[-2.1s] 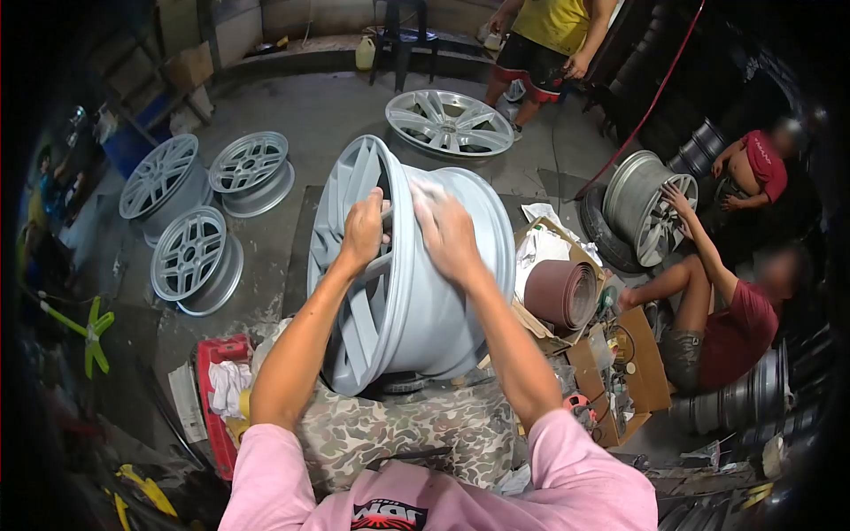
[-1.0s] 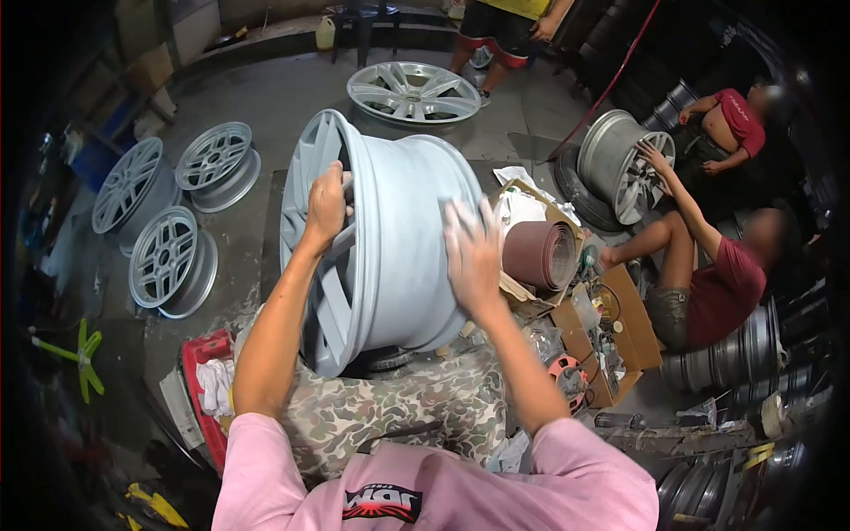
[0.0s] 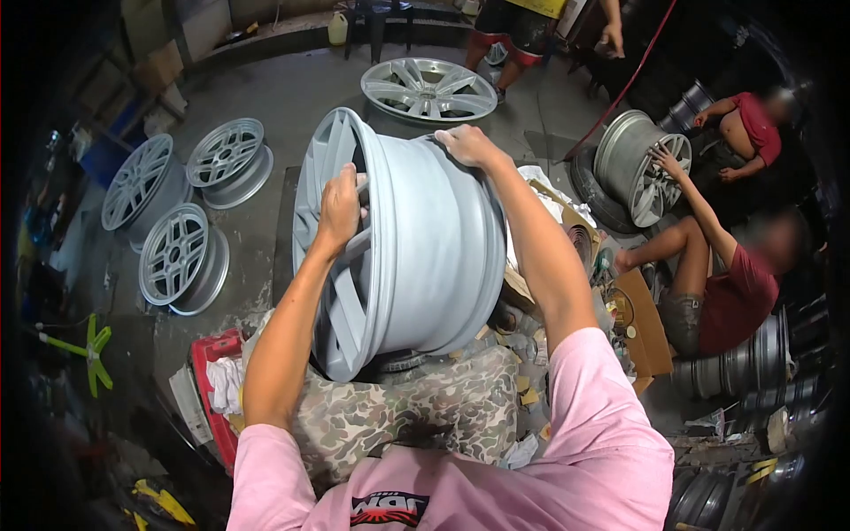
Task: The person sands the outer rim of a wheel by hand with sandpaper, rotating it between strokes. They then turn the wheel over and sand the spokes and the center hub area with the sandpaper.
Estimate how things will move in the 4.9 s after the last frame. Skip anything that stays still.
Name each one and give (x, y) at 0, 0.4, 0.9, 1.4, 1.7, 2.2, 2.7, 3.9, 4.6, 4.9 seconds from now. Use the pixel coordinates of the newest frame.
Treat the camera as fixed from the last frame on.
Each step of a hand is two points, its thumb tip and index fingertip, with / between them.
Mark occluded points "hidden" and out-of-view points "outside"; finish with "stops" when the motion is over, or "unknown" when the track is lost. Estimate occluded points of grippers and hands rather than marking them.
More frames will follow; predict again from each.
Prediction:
small folded sandpaper piece: (445, 137) (489, 216) (516, 346) (499, 205) (489, 313) (467, 142) (488, 315) (416, 281) (419, 250) (407, 219)
right hand: (433, 133)/(442, 142) (486, 232)/(487, 207) (498, 358)/(504, 333) (497, 221)/(499, 197) (481, 327)/(489, 302) (475, 138)/(467, 146) (478, 327)/(483, 302) (402, 302)/(397, 274) (412, 271)/(406, 238) (396, 234)/(384, 206)

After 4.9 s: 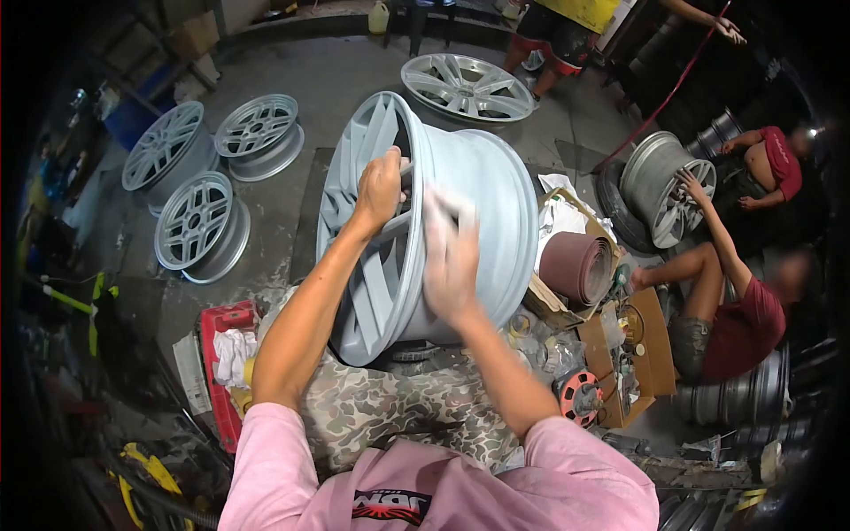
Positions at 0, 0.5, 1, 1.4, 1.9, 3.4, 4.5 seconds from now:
small folded sandpaper piece: (450, 207) (439, 289) (434, 304) (414, 97) (419, 360) (544, 281) (481, 287)
left hand: (392, 146)/(406, 184) (397, 150)/(408, 187) (398, 148)/(409, 186) (392, 146)/(408, 185) (394, 143)/(414, 178) (394, 296)/(378, 311) (394, 130)/(409, 162)
right hand: (438, 220)/(429, 191) (414, 307)/(410, 287) (409, 322)/(404, 299) (402, 91)/(401, 102) (413, 381)/(403, 363) (534, 270)/(524, 282) (476, 295)/(476, 270)

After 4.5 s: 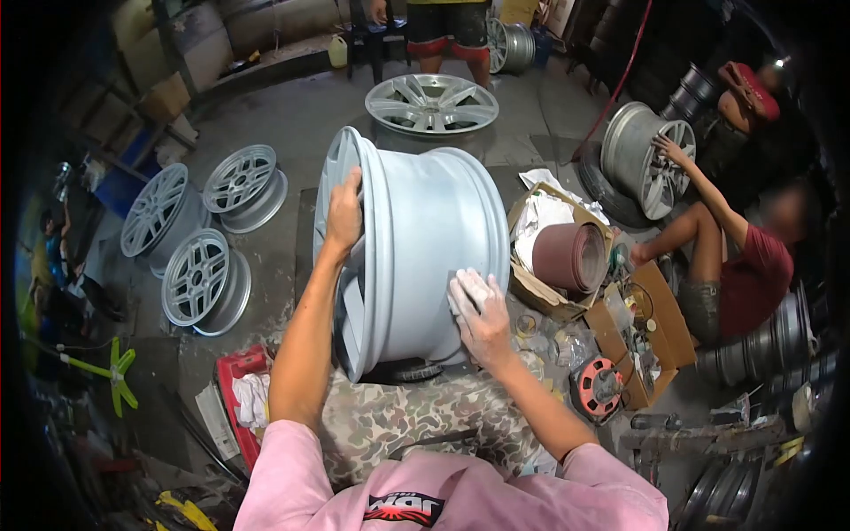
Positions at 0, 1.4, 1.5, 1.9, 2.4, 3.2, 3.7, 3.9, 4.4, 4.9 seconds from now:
small folded sandpaper piece: (464, 295) (425, 290) (426, 220) (430, 159) (467, 230) (449, 156) (482, 345) (497, 368) (533, 316) (521, 282)
left hand: (354, 166)/(376, 191) (360, 177)/(370, 191) (359, 179)/(365, 195) (358, 177)/(367, 196) (355, 176)/(366, 198) (357, 180)/(366, 201) (361, 182)/(364, 191) (354, 180)/(359, 185) stops
right hand: (461, 304)/(455, 280) (425, 312)/(410, 290) (423, 245)/(415, 219) (420, 155)/(426, 166) (462, 254)/(462, 228) (443, 161)/(441, 161) (473, 358)/(476, 333) (503, 374)/(499, 360) (527, 312)/(534, 309) (500, 275)/(516, 291)

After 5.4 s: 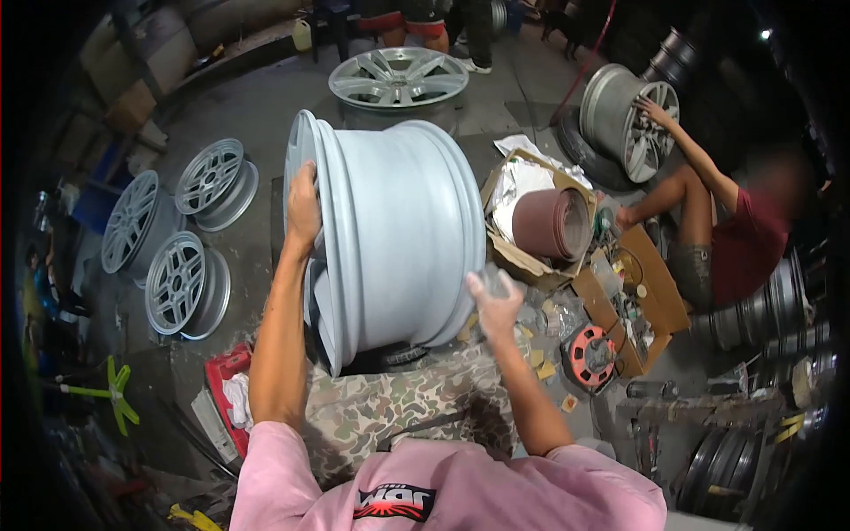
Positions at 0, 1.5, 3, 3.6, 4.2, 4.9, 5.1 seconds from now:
small folded sandpaper piece: (491, 281) (487, 241) (482, 327) (476, 328) (487, 323) (454, 130) (483, 176)
left hand: (310, 171)/(316, 166) (278, 193)/(297, 183) (474, 313)/(480, 261) (484, 269)/(486, 219) (416, 303)/(405, 293) (343, 219)/(330, 207) (346, 221)/(339, 220)
right hand: (467, 276)/(481, 274) (466, 242)/(482, 258) (471, 326)/(483, 319) (470, 322)/(465, 327) (479, 315)/(477, 318) (437, 136)/(462, 123) (464, 180)/(483, 181)

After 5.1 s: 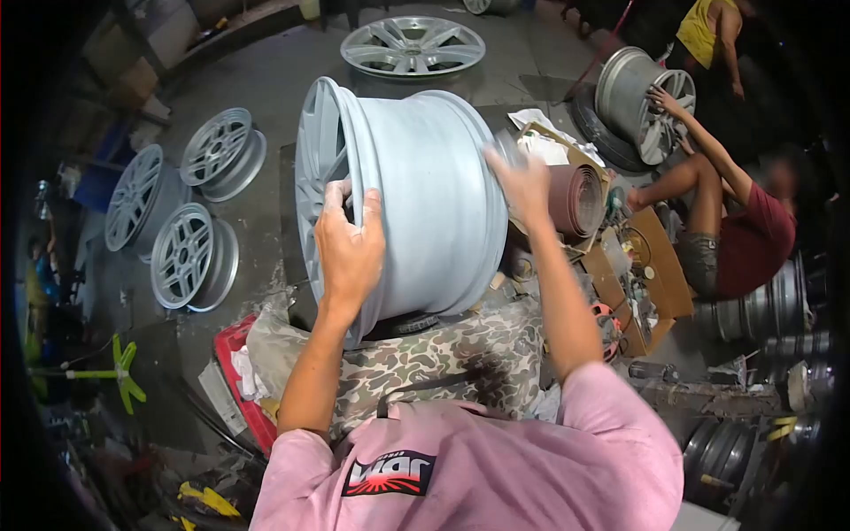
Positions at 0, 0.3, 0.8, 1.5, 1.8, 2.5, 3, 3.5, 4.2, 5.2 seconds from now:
small folded sandpaper piece: (506, 150) (507, 332) (513, 326) (503, 302) (480, 305) (462, 307) (462, 308) (484, 329) (418, 401) (398, 407)
left hand: (373, 191)/(364, 190) (366, 186)/(363, 188) (340, 180)/(369, 210) (335, 179)/(363, 217) (345, 173)/(360, 217) (352, 171)/(368, 213) (350, 172)/(366, 215) (324, 70)/(330, 88) (350, 122)/(361, 117) (341, 131)/(327, 120)
right hand: (487, 152)/(505, 155) (496, 320)/(509, 327) (496, 321)/(506, 317) (485, 304)/(493, 285) (468, 310)/(471, 290) (446, 319)/(457, 294) (448, 318)/(454, 294) (476, 338)/(476, 316) (431, 398)/(422, 412) (410, 396)/(414, 409)

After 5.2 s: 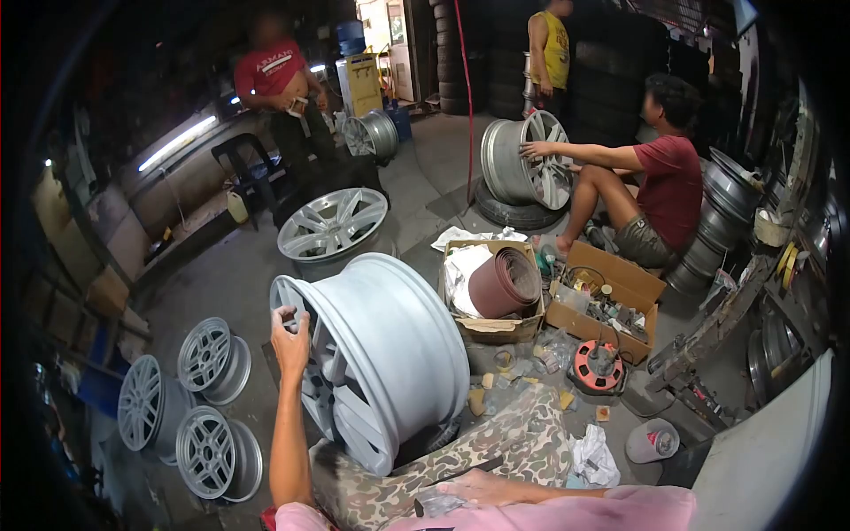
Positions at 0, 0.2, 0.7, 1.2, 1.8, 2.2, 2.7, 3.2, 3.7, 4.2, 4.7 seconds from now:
small folded sandpaper piece: (438, 500) (443, 499) (415, 391) (306, 274) (340, 305) (401, 371) (343, 279) (385, 261) (477, 433) (468, 418) (474, 357)
left hand: (305, 313)/(292, 309) (302, 308)/(293, 313) (300, 294)/(311, 313) (300, 295)/(312, 315) (300, 294)/(312, 314) (300, 295)/(312, 316) (301, 294)/(311, 315) (300, 294)/(311, 316) (290, 311)/(292, 314) (337, 424)/(333, 423) (359, 436)/(353, 450)
right hand: (441, 485)/(455, 499) (444, 484)/(461, 506) (406, 403)/(399, 386) (293, 278)/(296, 277) (333, 312)/(326, 303) (396, 387)/(384, 370) (336, 283)/(341, 282) (380, 270)/(374, 260) (475, 442)/(469, 430) (462, 412)/(459, 412) (460, 354)/(472, 365)

